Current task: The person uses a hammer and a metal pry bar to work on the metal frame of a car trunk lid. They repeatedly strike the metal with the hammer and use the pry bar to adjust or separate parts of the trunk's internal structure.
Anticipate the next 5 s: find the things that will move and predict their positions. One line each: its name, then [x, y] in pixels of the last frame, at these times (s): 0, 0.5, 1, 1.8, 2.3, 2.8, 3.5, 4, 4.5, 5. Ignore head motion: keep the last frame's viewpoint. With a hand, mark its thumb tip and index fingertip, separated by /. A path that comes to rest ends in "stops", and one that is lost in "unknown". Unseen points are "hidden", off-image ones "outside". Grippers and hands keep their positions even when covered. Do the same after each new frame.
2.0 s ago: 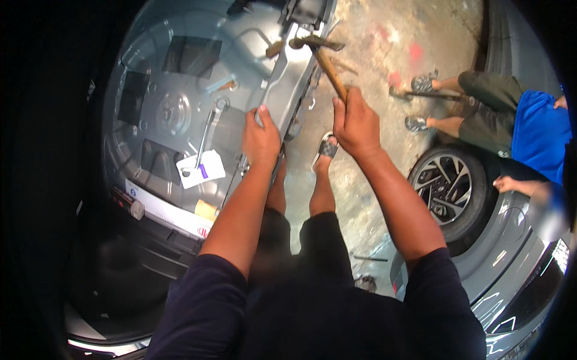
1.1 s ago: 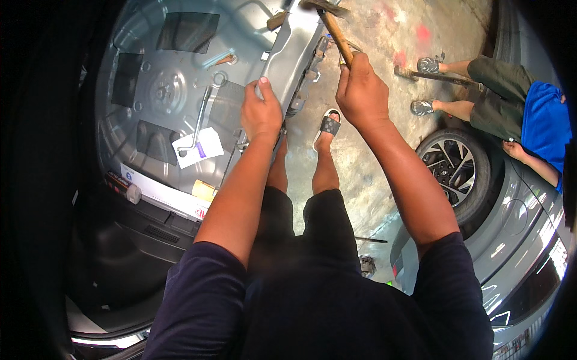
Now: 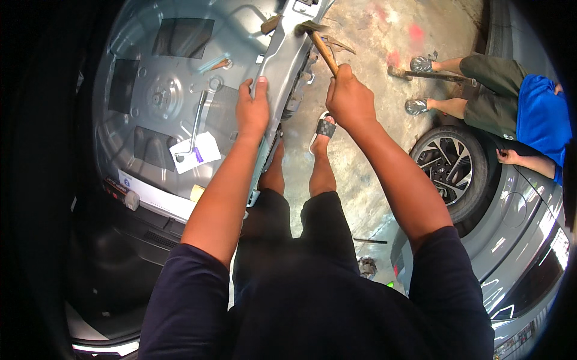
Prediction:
wooden-handled pick hammer: [326, 54] [365, 71] [346, 96] [298, 87] [301, 91] [297, 86] [306, 63] [361, 90] [342, 131] [304, 145]
left hand: [268, 77]/[251, 78] [299, 43]/[269, 37] [246, 25]/[252, 41] [224, 99]/[233, 105] [226, 107]/[235, 112] [232, 103]/[239, 107] [253, 93]/[254, 91] [287, 100]/[270, 65] [265, 184]/[253, 157] [278, 223]/[261, 205]
right hand: [334, 81]/[342, 77] [352, 95]/[359, 90] [339, 121]/[346, 114] [314, 114]/[320, 107] [315, 115]/[322, 109] [312, 110]/[320, 106] [320, 91]/[328, 86] [352, 112]/[359, 110] [350, 158]/[355, 127] [328, 162]/[321, 147]

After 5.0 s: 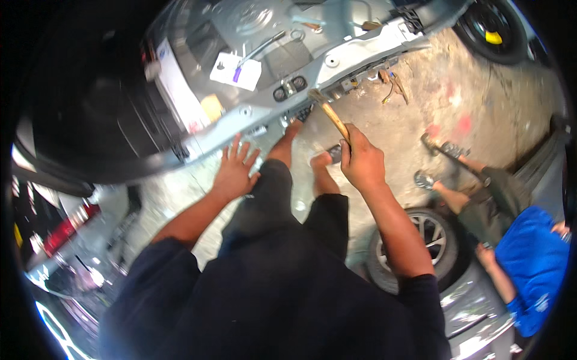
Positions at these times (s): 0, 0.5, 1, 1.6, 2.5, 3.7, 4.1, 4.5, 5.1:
wooden-handled pick hammer: [334, 119] [378, 177] [355, 158] [325, 144] [330, 124] [364, 68] [365, 60] [386, 62] [402, 69]
left hand: [258, 176]/[256, 150] [275, 192]/[273, 172] [262, 170]/[265, 149] [223, 151]/[231, 132] [225, 147]/[233, 128] [227, 146]/[236, 126] [305, 57]/[291, 44] [317, 52]/[310, 61] [320, 54]/[315, 64]
right hand: [343, 145]/[347, 130] [374, 190]/[369, 191] [358, 156]/[347, 152] [328, 139]/[321, 136] [318, 128]/[312, 129] [348, 98]/[361, 86] [362, 99]/[371, 87] [393, 100]/[397, 97] [412, 99]/[414, 92]

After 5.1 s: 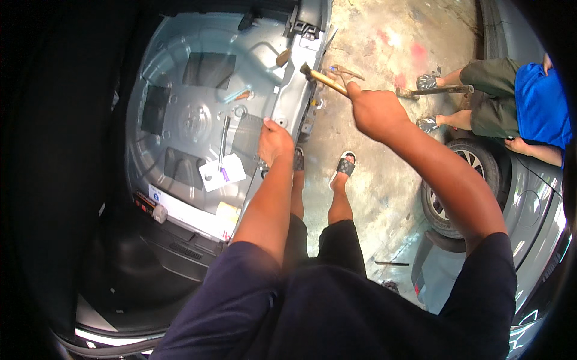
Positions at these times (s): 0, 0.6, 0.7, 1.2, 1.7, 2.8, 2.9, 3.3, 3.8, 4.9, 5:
wooden-handled pick hammer: [332, 84] [318, 44] [339, 64] [343, 51] [340, 58] [312, 125] [311, 135] [312, 148] [315, 135] [331, 111] [335, 105]
left hand: [266, 119]/[270, 126] [265, 122]/[268, 128] [265, 122]/[267, 129] [265, 120]/[268, 128] [264, 120]/[267, 129] [214, 154]/[223, 149] [211, 170]/[218, 166] [216, 191]/[219, 186] [220, 193]/[222, 189] [217, 201]/[218, 197] [217, 204]/[218, 199]
right hand: [359, 103]/[356, 94] [356, 78]/[354, 72] [359, 75]/[357, 69] [365, 66]/[363, 60] [367, 75]/[369, 70] [342, 142]/[342, 134] [339, 151]/[340, 142] [340, 169]/[341, 159] [346, 152]/[345, 144] [355, 123]/[353, 113] [357, 126]/[357, 117]

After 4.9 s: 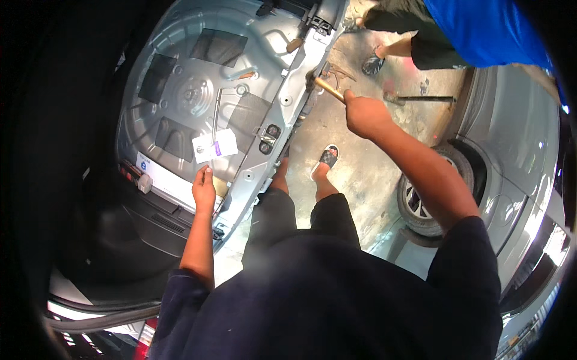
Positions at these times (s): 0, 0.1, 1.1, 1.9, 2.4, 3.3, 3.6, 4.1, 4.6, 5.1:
wooden-handled pick hammer: [332, 90] [335, 86] [308, 133] [320, 114] [321, 94] [450, 127] [438, 115] hidden hidden hidden
left hand: [209, 168]/[210, 165] [209, 170]/[209, 167] [175, 197]/[170, 191] [185, 194]/[178, 187] [197, 200]/[188, 194] [360, 220]/[352, 217] [356, 231]/[348, 231] [368, 228]/[360, 231] [379, 239]/[376, 241] [383, 273]/[386, 270]
right hand: [352, 102]/[351, 94] [353, 106]/[353, 100] [301, 135]/[298, 141] [307, 115]/[303, 121] [317, 95]/[313, 100] [451, 139]/[452, 139] [450, 126]/[447, 121] [439, 120]/[433, 111] [416, 123]/[413, 115] [320, 158]/[319, 153]

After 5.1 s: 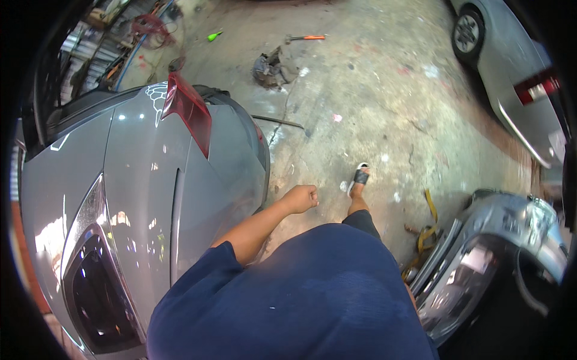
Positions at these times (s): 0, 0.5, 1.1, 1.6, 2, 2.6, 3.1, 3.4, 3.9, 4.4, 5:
wooden-handled pick hammer: hidden [403, 144] [382, 96] [326, 66] [345, 72] [350, 66] [345, 65] [341, 67] [345, 70] [346, 67] [342, 66]
metal pry bar: hidden hidden hidden hidden hidden hidden hidden [287, 82] [279, 80] [276, 96] [269, 74]
gray fabric tool bag: [275, 68] [275, 68] [275, 68] [275, 68] [275, 68] [275, 68] [275, 68] [278, 74] [278, 75] [278, 89] [274, 82]
left hand: [322, 202]/[313, 199] [295, 120]/[289, 125] [266, 83]/[267, 86] [262, 92]/[262, 95] [286, 71]/[287, 70] [290, 85]/[290, 85] [288, 83]/[288, 86] [279, 82]/[279, 85] [274, 81]/[275, 82] [268, 100]/[268, 102] [274, 84]/[275, 88]
right hand: [388, 285]/[388, 287] [407, 154]/[407, 155] [388, 103]/[390, 103] [332, 72]/[332, 74] [343, 75]/[345, 76] [342, 70]/[344, 69] stops

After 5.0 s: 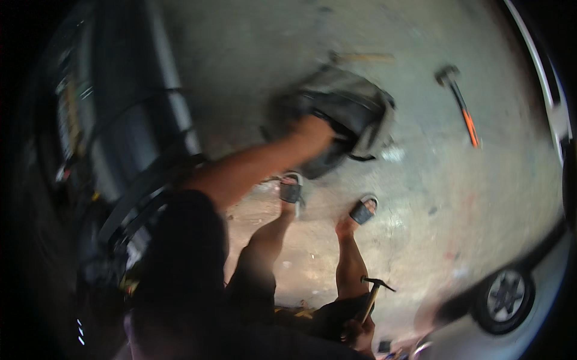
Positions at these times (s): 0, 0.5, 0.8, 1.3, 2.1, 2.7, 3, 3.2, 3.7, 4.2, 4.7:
wooden-handled pick hammer: [370, 303] [423, 288] outside [315, 355] [179, 303] [188, 321] [200, 336] [207, 339] [217, 339] stops
metal pry bar: [316, 166] [304, 294] outside outside [264, 336] [218, 328] [221, 319] [221, 317] [217, 324] stops
gray fabric tool bag: [332, 119] [344, 114] stops
left hand: [321, 139]/[317, 140] [333, 345]/[339, 328] unknown
right hand: [352, 319]/[354, 317] [392, 310]/[404, 287] outside [296, 359]/[304, 354] [174, 304]/[176, 299] [183, 319]/[188, 321] [195, 334]/[201, 336] [202, 337]/[208, 339] [211, 337]/[218, 340] stops

